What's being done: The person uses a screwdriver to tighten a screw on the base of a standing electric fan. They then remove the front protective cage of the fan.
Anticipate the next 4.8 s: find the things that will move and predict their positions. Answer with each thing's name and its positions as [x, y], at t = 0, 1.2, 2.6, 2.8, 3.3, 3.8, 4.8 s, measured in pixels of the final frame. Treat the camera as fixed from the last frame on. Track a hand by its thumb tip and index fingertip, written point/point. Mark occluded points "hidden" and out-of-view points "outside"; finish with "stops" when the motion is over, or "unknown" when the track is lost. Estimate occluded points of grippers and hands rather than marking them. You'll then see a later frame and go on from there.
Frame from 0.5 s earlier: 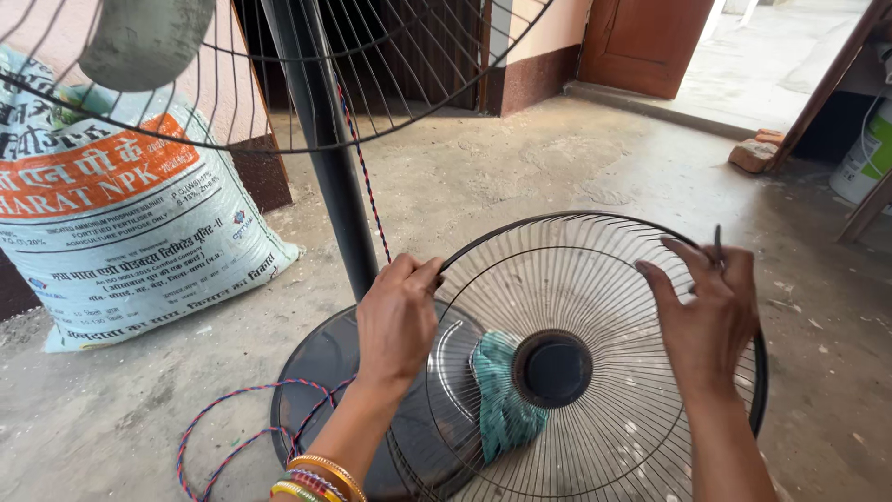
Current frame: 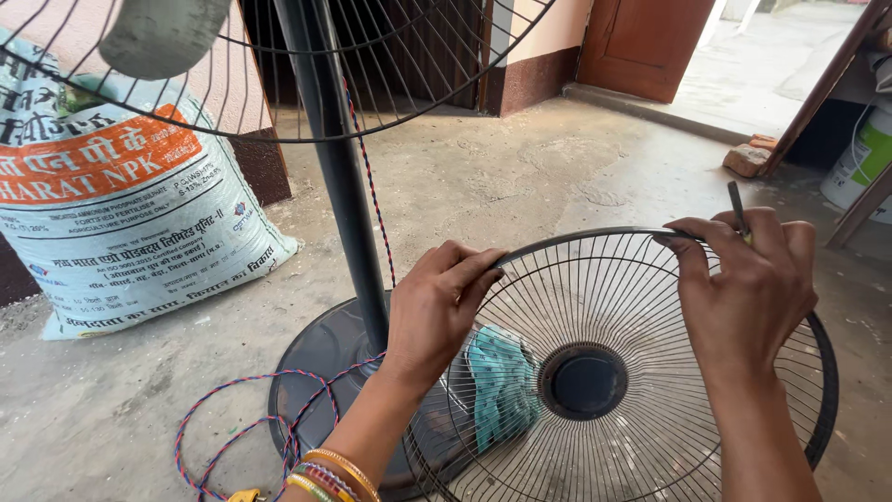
round black wire fan cage: [584, 381] [590, 338] [562, 359] [571, 363] [563, 344] [568, 347] [554, 405]
small screwdriver: [740, 220] hidden [772, 223] [800, 236] [822, 267] [822, 277] [428, 331]
left hand: [493, 279]/[494, 257] [421, 316]/[428, 308] [438, 298]/[431, 286] [426, 332]/[424, 328] [364, 322]/[398, 321] [403, 384]/[418, 369] [415, 354]/[421, 344]
right hand: [676, 240]/[688, 237] [799, 274]/[813, 270] [709, 253]/[723, 251] [722, 266]/[738, 264] [746, 284]/[761, 286] [743, 287]/[762, 297] [454, 351]/[416, 330]

